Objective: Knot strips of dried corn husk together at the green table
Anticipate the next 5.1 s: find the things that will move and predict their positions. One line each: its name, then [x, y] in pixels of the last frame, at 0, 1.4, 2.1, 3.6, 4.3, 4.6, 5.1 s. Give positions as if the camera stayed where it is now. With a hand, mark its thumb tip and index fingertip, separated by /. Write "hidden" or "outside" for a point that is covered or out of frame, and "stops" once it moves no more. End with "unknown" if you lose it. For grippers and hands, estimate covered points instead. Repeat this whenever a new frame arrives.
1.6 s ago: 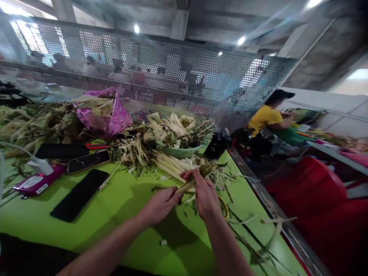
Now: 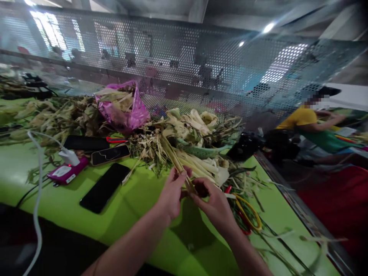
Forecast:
bunch of dried corn husk strips: [178, 167] [196, 177] [197, 184] [195, 187] [195, 184] stops
left hand: [188, 171]/[187, 168] [203, 184]/[198, 187] [200, 181]/[199, 190] [199, 178]/[199, 191] [197, 179]/[198, 194] stops
right hand: [191, 192]/[192, 185] [215, 180]/[216, 176] [208, 184]/[209, 187] [210, 187]/[207, 190] [211, 188]/[210, 192] [216, 185]/[214, 189] [220, 183]/[219, 186]

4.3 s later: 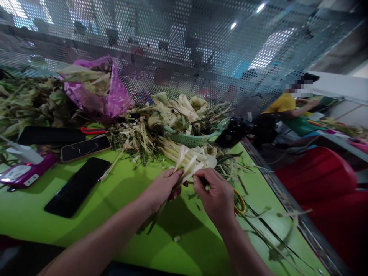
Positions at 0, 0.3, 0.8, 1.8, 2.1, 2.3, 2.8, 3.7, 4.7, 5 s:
bunch of dried corn husk strips: [181, 175] [182, 173] [183, 173] [187, 167] [187, 167] [187, 166] [186, 166] [183, 168] [182, 179] [182, 177]
left hand: [183, 169]/[185, 184] [183, 170]/[184, 185] [182, 170]/[182, 184] [181, 172]/[175, 183] [182, 172]/[176, 183] [181, 171]/[176, 182] [181, 170]/[176, 182] [188, 173]/[186, 174] [185, 169]/[187, 173] [183, 166]/[185, 170]
right hand: [198, 177]/[197, 182] [203, 174]/[202, 178] [208, 172]/[207, 175] [197, 173]/[197, 177] [196, 173]/[197, 179] [196, 173]/[197, 179] [198, 174]/[197, 177] [209, 167]/[205, 158] [201, 170]/[202, 176] [205, 169]/[207, 176]

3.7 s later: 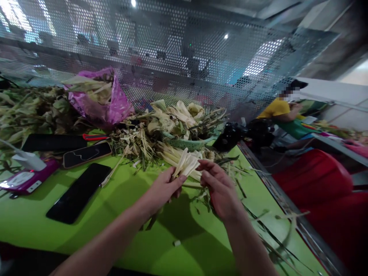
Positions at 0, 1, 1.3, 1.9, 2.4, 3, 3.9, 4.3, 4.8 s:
bunch of dried corn husk strips: [181, 172] [181, 183] [180, 181] [185, 180] [181, 185] [179, 186] [189, 172] [204, 154] [234, 146]
single pale corn husk strip: hidden hidden hidden hidden hidden hidden [172, 162] [160, 161] [156, 145]
left hand: [187, 177]/[185, 178] [184, 173]/[186, 176] [181, 170]/[184, 174] [180, 171]/[181, 175] [188, 183]/[186, 174] [186, 180]/[184, 172] [181, 168]/[183, 167] [171, 160]/[169, 163] [166, 145]/[162, 137]
right hand: [206, 171]/[202, 162] [198, 174]/[200, 180] [202, 173]/[204, 180] [208, 173]/[209, 172] [207, 172]/[207, 171] [195, 175]/[195, 169] [180, 161]/[181, 162] [221, 123]/[212, 133] [275, 99]/[266, 110]

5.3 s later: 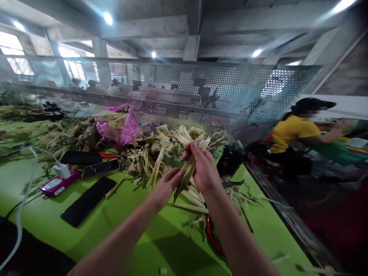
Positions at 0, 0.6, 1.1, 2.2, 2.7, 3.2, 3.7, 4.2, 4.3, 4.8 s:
bunch of dried corn husk strips: [188, 170] [173, 175] [172, 176] [169, 176] [169, 177] [168, 177] [169, 176] [169, 175] [169, 176] [165, 174]
left hand: [184, 171]/[188, 174] [177, 170]/[179, 178] [179, 172]/[184, 179] [172, 167]/[177, 176] [172, 167]/[174, 173] [172, 168]/[174, 171] [174, 169]/[172, 172] [172, 168]/[172, 173] [171, 167]/[171, 173] [169, 165]/[167, 171]
right hand: [194, 142]/[188, 148] [171, 155]/[168, 160] [186, 148]/[177, 147] [179, 163]/[178, 154] [178, 159]/[183, 161] [176, 166]/[177, 163] [179, 163]/[178, 161] [176, 159]/[179, 161] [177, 159]/[179, 161] [176, 158]/[175, 158]

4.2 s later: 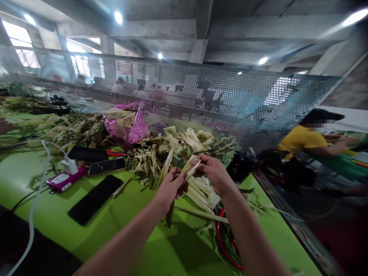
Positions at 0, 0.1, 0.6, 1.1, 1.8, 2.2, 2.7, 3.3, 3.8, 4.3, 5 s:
bunch of dried corn husk strips: [182, 179] [182, 179] [177, 178] [178, 181] [174, 181] [173, 173] [175, 179] [175, 179] [177, 182] [175, 183] [180, 225]
left hand: [186, 172]/[184, 177] [184, 171]/[183, 177] [183, 168]/[179, 175] [185, 172]/[182, 175] [182, 169]/[178, 174] [172, 165]/[171, 169] [188, 174]/[183, 174] [188, 174]/[183, 174] [186, 173]/[185, 175] [186, 171]/[189, 181] [107, 194]/[104, 177]
right hand: [191, 163]/[192, 165] [191, 163]/[193, 165] [192, 162]/[189, 162] [184, 169]/[184, 165] [182, 167]/[183, 164] [191, 160]/[194, 162] [187, 163]/[187, 166] [187, 166]/[187, 166] [186, 166]/[187, 168] [185, 163]/[190, 160] [183, 190]/[191, 174]

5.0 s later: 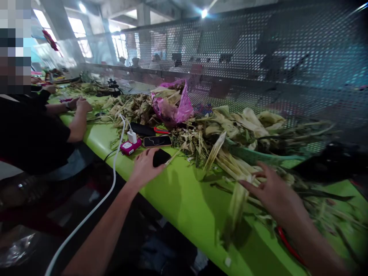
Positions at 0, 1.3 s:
bunch of dried corn husk strips: [237, 207] [232, 200]
left hand: [165, 164]/[160, 150] [153, 164]/[151, 151]
right hand: [243, 176]/[252, 162] [178, 168]/[177, 160]

